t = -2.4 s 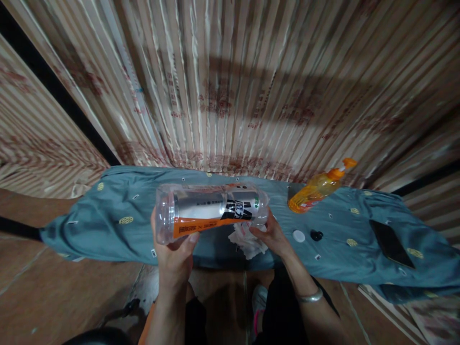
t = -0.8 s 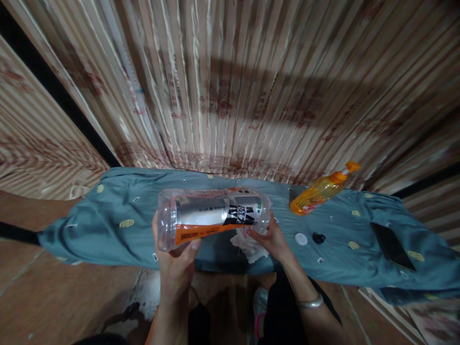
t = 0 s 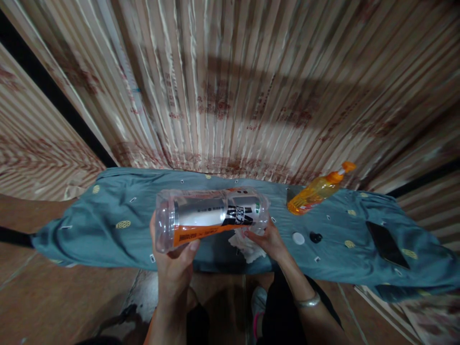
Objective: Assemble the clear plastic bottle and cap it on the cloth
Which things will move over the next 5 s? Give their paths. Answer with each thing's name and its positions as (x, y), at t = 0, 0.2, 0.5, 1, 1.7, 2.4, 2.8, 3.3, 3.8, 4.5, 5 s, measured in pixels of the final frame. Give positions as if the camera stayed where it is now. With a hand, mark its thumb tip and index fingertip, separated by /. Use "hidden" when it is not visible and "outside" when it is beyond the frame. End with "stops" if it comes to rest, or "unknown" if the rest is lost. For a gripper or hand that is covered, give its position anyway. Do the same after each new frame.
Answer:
right hand: (245, 229)/(254, 209) (245, 230)/(253, 210) (244, 230)/(253, 210) (245, 230)/(252, 213) (245, 230)/(252, 213) (245, 230)/(252, 212) (245, 230)/(251, 214) (244, 229)/(253, 211) (244, 230)/(252, 211) (244, 232)/(249, 222) (244, 233)/(248, 223)

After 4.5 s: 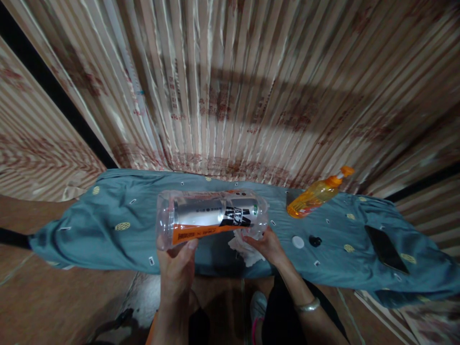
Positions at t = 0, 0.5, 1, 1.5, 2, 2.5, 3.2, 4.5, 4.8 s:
left hand: (196, 232)/(172, 205) (195, 233)/(173, 205) (198, 234)/(177, 207) (208, 231)/(178, 201) stops

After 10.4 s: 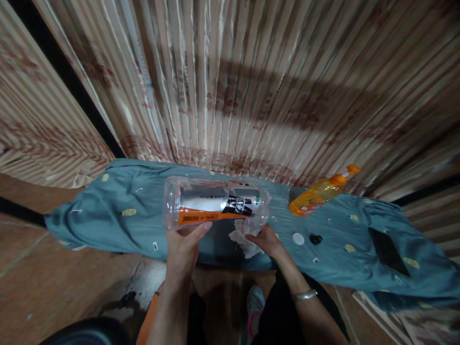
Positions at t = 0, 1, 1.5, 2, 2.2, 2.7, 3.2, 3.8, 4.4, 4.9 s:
left hand: (213, 219)/(183, 190) (211, 223)/(187, 195) (211, 224)/(182, 190) (210, 229)/(184, 201) (210, 229)/(181, 196) (211, 230)/(187, 212) (215, 228)/(190, 200) (213, 231)/(188, 214) (211, 229)/(182, 195) (210, 228)/(178, 189)

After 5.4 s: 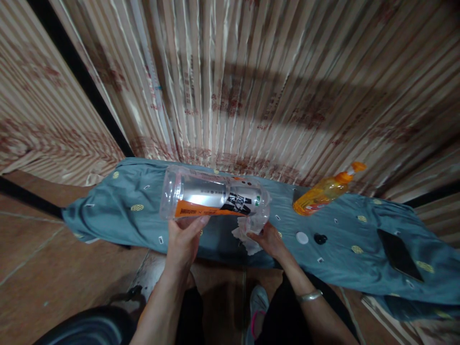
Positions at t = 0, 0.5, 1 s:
left hand: (211, 212)/(196, 193) (211, 213)/(206, 204) (217, 214)/(210, 203)

